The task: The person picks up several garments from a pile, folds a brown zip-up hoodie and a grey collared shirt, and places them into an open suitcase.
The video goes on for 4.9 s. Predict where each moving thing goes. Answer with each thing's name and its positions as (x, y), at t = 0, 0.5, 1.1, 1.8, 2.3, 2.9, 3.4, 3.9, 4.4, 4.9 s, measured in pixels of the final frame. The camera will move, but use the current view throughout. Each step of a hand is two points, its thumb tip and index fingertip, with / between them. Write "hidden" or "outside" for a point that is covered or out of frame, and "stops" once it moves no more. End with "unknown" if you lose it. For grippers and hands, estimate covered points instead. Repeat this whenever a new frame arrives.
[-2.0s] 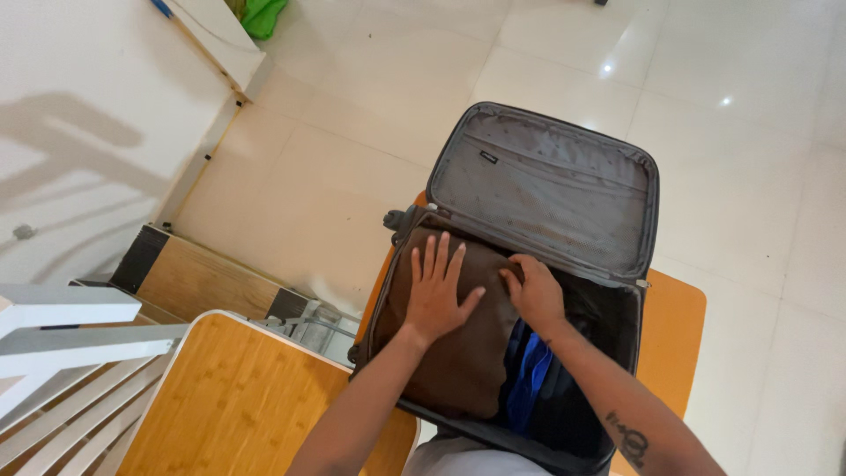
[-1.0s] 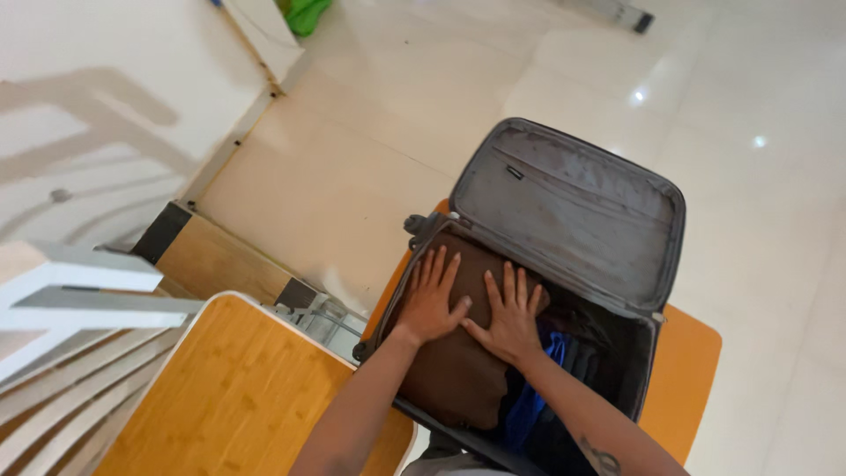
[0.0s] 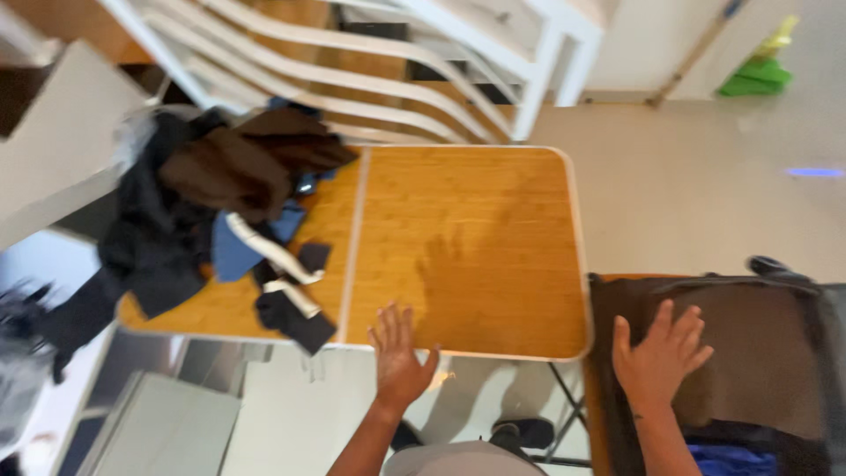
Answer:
black hoodie with cream stripes: (291, 291) (291, 291) (275, 288) (258, 293) (371, 254) (391, 245) (370, 248) (325, 223) (411, 243) (420, 228)
blue denim shirt: (251, 238) (251, 238) (251, 238) (215, 246) (247, 223) (247, 223) (241, 203) (245, 199) (203, 195) (183, 160)
crumpled dark brown garment: (245, 161) (245, 161) (245, 161) (245, 161) (265, 174) (155, 173) stops
left hand: (439, 349)/(408, 307) (243, 406)/(192, 392) (210, 376)/(160, 371) (239, 253)/(234, 244) (203, 177)/(222, 181) (107, 171)/(95, 187) (288, 236)/(262, 225) (235, 233)/(228, 230) (137, 209)/(123, 206) (295, 234)/(280, 206)
right hand: (620, 323)/(672, 303) (378, 312)/(402, 273) (275, 277)/(281, 245) (277, 317)/(278, 314) (423, 299)/(428, 296) (476, 276)/(489, 270) (310, 231)/(332, 206) (362, 215)/(365, 213) (487, 216)/(481, 214) (392, 277)/(409, 252)

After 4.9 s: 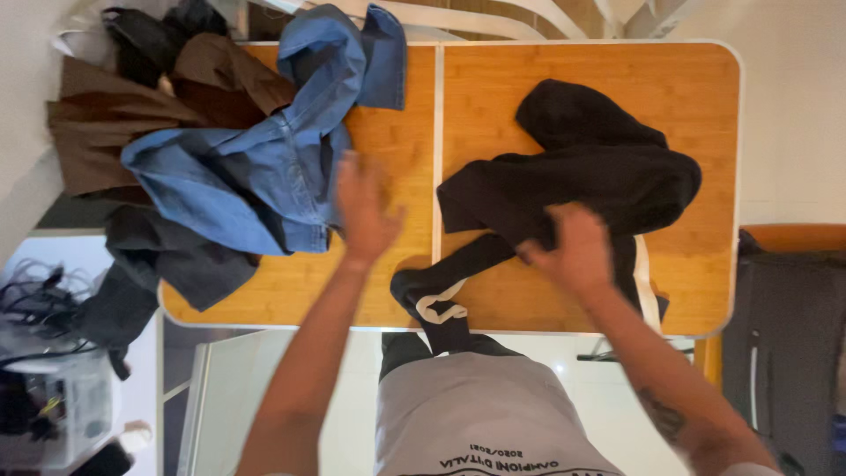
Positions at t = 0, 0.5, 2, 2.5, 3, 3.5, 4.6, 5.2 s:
black hoodie with cream stripes: (568, 182) (568, 176) (434, 169) (476, 173) (657, 235) outside (602, 122) (546, 153)
left hand: (391, 196)/(369, 158) (443, 198)/(447, 180) (381, 201)/(375, 174) (402, 193)/(389, 180) (511, 224)/(525, 189) (691, 242)/(707, 193) (523, 206)/(513, 164) (447, 257)/(441, 221)
right hand: (531, 250)/(554, 216) (598, 208)/(593, 196) (563, 254)/(574, 242) (682, 221)/(678, 214) outside outside (665, 237)/(677, 224) (643, 275)/(660, 249)

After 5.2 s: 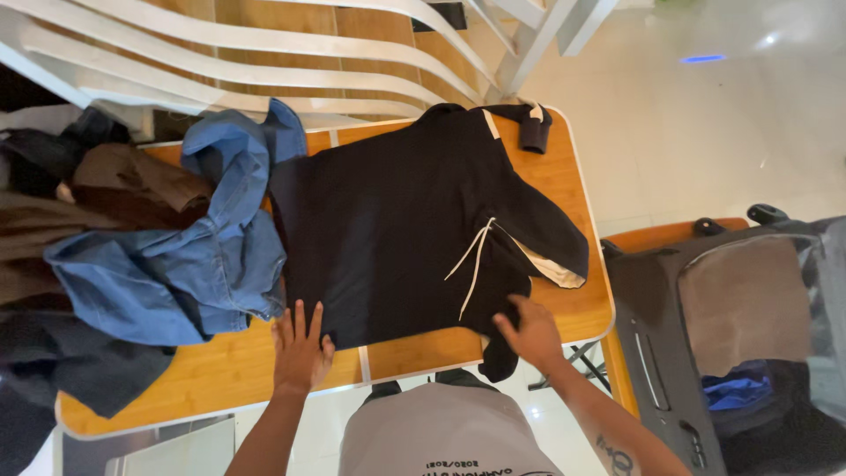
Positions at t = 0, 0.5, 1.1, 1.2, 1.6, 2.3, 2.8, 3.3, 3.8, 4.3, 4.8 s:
black hoodie with cream stripes: (397, 231) (395, 250) (410, 241) (416, 249) (427, 263) (446, 252) (450, 243) (442, 240) (430, 236) (438, 239) (443, 237)
left hand: (327, 338)/(317, 305) (314, 361)/(298, 330) (359, 302)/(337, 272) (367, 302)/(346, 272) (365, 320)/(344, 288) (371, 268)/(344, 235) (358, 246)/(335, 219) (365, 282)/(325, 247) (350, 322)/(317, 312) (338, 317)/(330, 318) (328, 318)/(335, 305)
right hand: (500, 322)/(509, 296) (570, 218)/(581, 230) (485, 285)/(503, 251) (497, 300)/(515, 267) (524, 318)/(543, 289) (548, 206)/(553, 179) (586, 199)/(611, 186) (558, 287)/(578, 287) (538, 316)/(537, 311) (534, 339)/(533, 333) (556, 367)/(542, 364)

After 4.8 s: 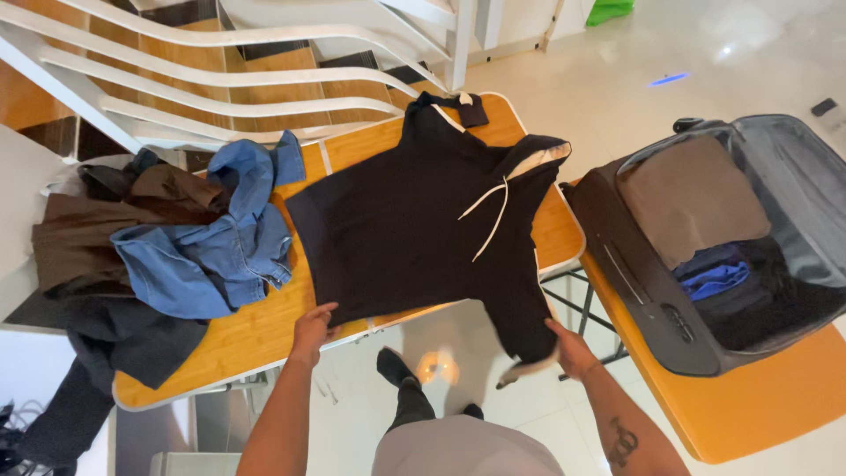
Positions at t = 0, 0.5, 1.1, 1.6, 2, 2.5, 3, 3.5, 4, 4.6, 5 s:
black hoodie with cream stripes: (416, 225) (416, 225) (417, 228) (417, 234) (414, 217) (402, 213) (394, 224) (398, 222) (398, 214) (406, 226) (409, 236)
left hand: (328, 312)/(334, 302) (340, 324)/(339, 311) (339, 330)/(337, 319) (336, 334)/(332, 324) (322, 302)/(314, 298) (324, 284)/(320, 285) (324, 285)/(314, 287) (315, 300)/(311, 306) (314, 282)/(310, 286) (308, 298)/(306, 301) (309, 307)/(299, 307)
right hand: (540, 323)/(533, 329) (532, 348)/(530, 346) (522, 283)/(524, 283) (516, 328)/(523, 332) (558, 300)/(545, 299) (558, 191)/(549, 170) (474, 156)/(485, 148) (502, 236)/(513, 223) (460, 168)/(447, 187) (518, 229)/(523, 229) (538, 269)/(535, 263)

